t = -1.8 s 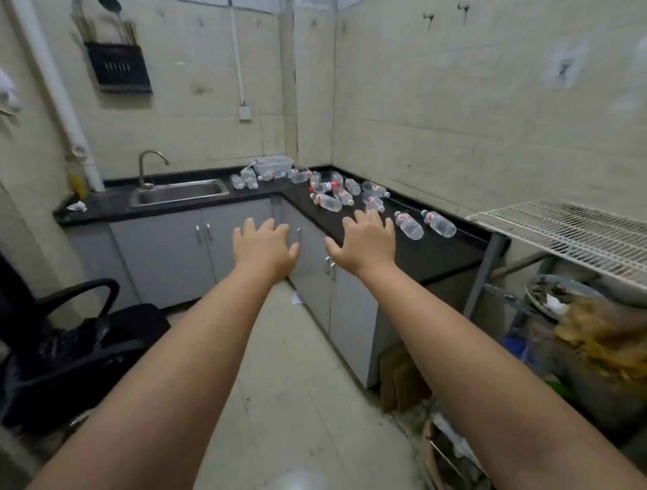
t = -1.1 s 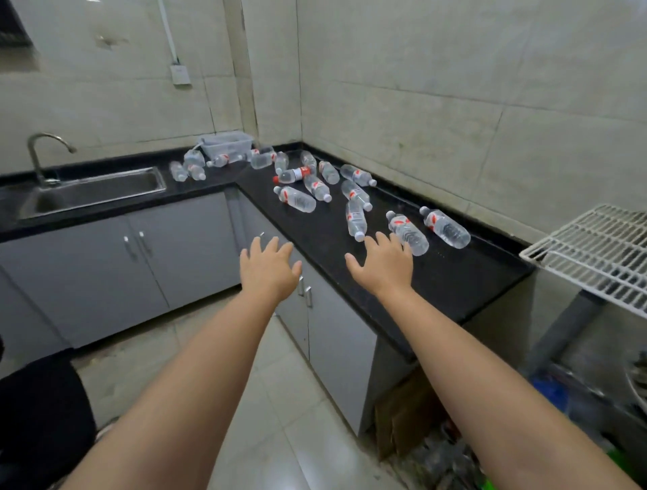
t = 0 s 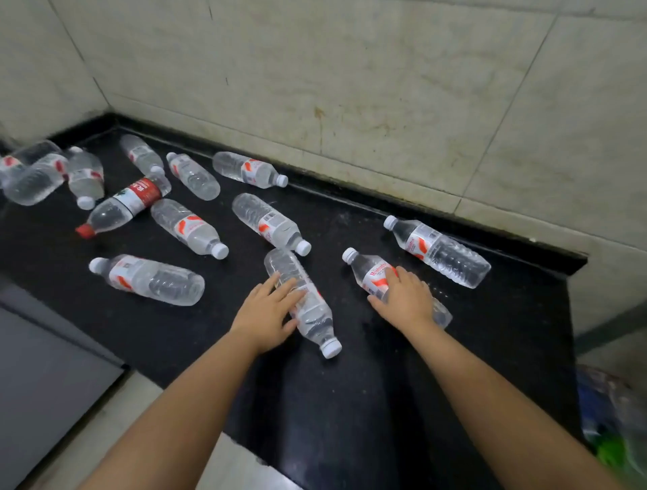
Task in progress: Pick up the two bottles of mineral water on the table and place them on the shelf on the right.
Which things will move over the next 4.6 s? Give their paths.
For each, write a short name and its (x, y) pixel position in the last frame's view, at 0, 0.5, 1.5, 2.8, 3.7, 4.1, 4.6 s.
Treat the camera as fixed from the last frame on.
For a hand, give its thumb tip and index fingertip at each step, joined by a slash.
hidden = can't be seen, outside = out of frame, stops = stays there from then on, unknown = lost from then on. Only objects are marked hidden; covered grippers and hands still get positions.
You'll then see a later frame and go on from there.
clear water bottle with white cap: (302, 300) (301, 293) (305, 310) outside outside outside outside
clear water bottle with white cap: (396, 289) (404, 316) (426, 343) outside outside outside outside
left hand: (302, 317)/(306, 283) (330, 305)/(312, 294) (329, 309)/(321, 272) outside outside outside outside
right hand: (369, 296)/(388, 270) (385, 310)/(406, 279) (406, 335)/(433, 286) unknown

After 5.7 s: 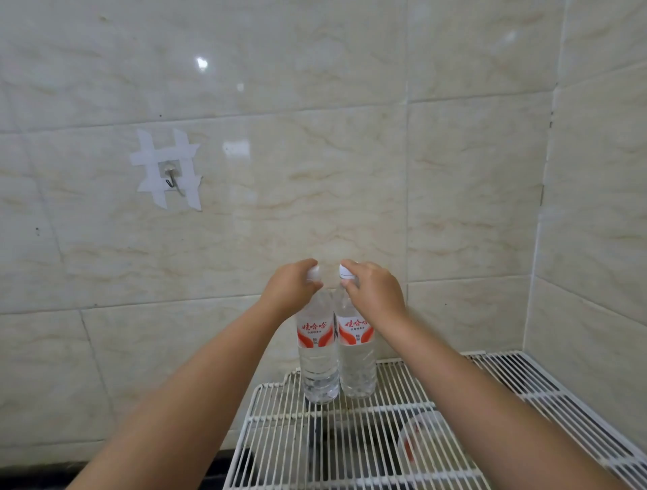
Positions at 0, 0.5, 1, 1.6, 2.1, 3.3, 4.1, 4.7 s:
left hand: (320, 280)/(312, 257) (278, 266)/(277, 241) outside unknown
right hand: (346, 274)/(342, 260) (323, 278)/(331, 271) outside unknown

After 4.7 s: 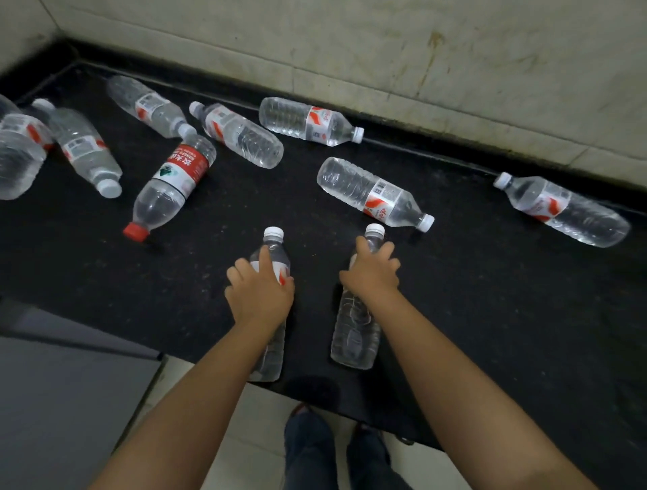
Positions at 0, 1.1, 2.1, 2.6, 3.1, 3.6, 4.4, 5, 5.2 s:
clear water bottle with white cap: (269, 306) outside outside outside outside outside outside outside outside
clear water bottle with white cap: (361, 300) outside outside outside outside outside outside outside outside
left hand: (286, 273)/(258, 243) outside outside outside outside outside outside outside outside

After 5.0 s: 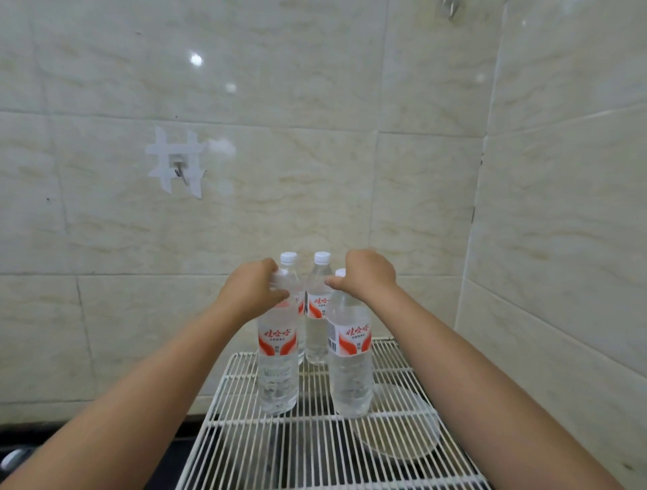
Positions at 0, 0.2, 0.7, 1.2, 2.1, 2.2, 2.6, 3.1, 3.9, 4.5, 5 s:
clear water bottle with white cap: (278, 343) (280, 345) (294, 324) (319, 314) (360, 305) (360, 305) (360, 306) (360, 304) (354, 296) stops
clear water bottle with white cap: (350, 345) (356, 345) (336, 329) (364, 316) (386, 308) (385, 307) (385, 308) (384, 307) (388, 300) stops
left hand: (286, 288)/(274, 268) (296, 289)/(277, 265) (300, 269)/(291, 256) (331, 256)/(322, 239) (364, 259)/(353, 252) (364, 258)/(353, 252) (364, 268)/(354, 249) (361, 267)/(352, 250) (214, 299)/(209, 272) unknown
right hand: (325, 277)/(353, 280) (342, 291)/(361, 289) (329, 276)/(341, 278) (359, 260)/(370, 260) (382, 261)/(392, 260) (380, 260)/(389, 259) (378, 259)/(387, 257) (377, 259)/(386, 255) (255, 293)/(265, 262) unknown

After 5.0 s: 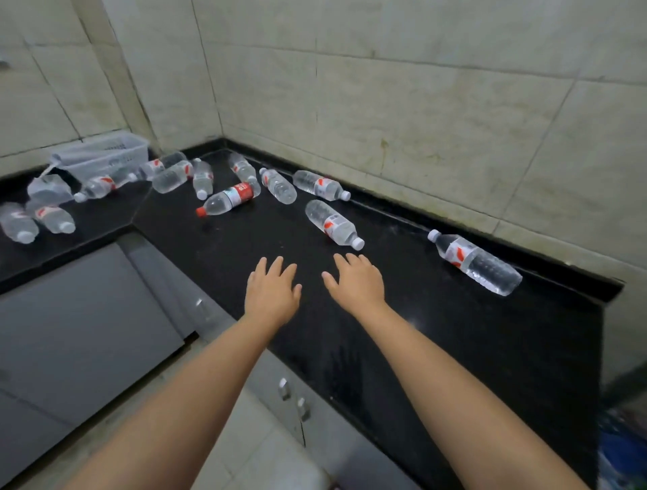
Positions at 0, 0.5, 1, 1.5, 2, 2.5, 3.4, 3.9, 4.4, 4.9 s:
clear water bottle with white cap: (334, 224) (334, 224) (337, 221) (326, 243) (310, 264) (314, 269) outside outside outside outside
clear water bottle with white cap: (476, 263) (476, 263) (477, 270) (396, 307) (373, 323) (387, 324) outside hidden outside outside
left hand: (299, 279)/(291, 257) (335, 233)/(329, 228) (341, 248)/(344, 231) (359, 236)/(349, 235) (329, 231)/(329, 237) (342, 262)/(340, 245) outside outside outside outside
right hand: (324, 273)/(336, 254) (386, 234)/(398, 224) (444, 252)/(461, 234) (375, 268)/(410, 262) (353, 277)/(379, 263) (374, 273)/(404, 264) unknown

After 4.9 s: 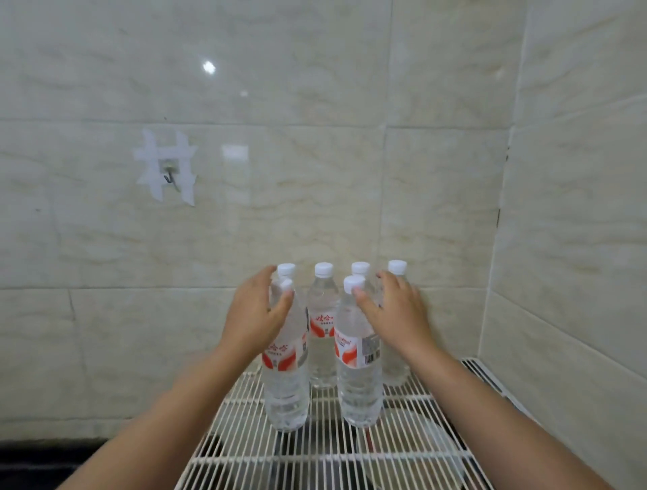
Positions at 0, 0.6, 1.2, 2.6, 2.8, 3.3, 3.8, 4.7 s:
clear water bottle with white cap: (358, 352) (358, 359) (342, 349) (327, 345) (327, 345) (330, 347) (330, 347) hidden
left hand: (291, 286)/(274, 265) (287, 292)/(285, 270) (292, 286)/(284, 265) (297, 288)/(284, 267) (296, 288)/(284, 267) (255, 295)/(259, 268) outside unknown
right hand: (352, 285)/(374, 270) (342, 295)/(362, 295) (335, 292)/(342, 283) (311, 286)/(324, 273) (311, 287)/(324, 270) (329, 296)/(333, 275) outside/(40, 406) unknown

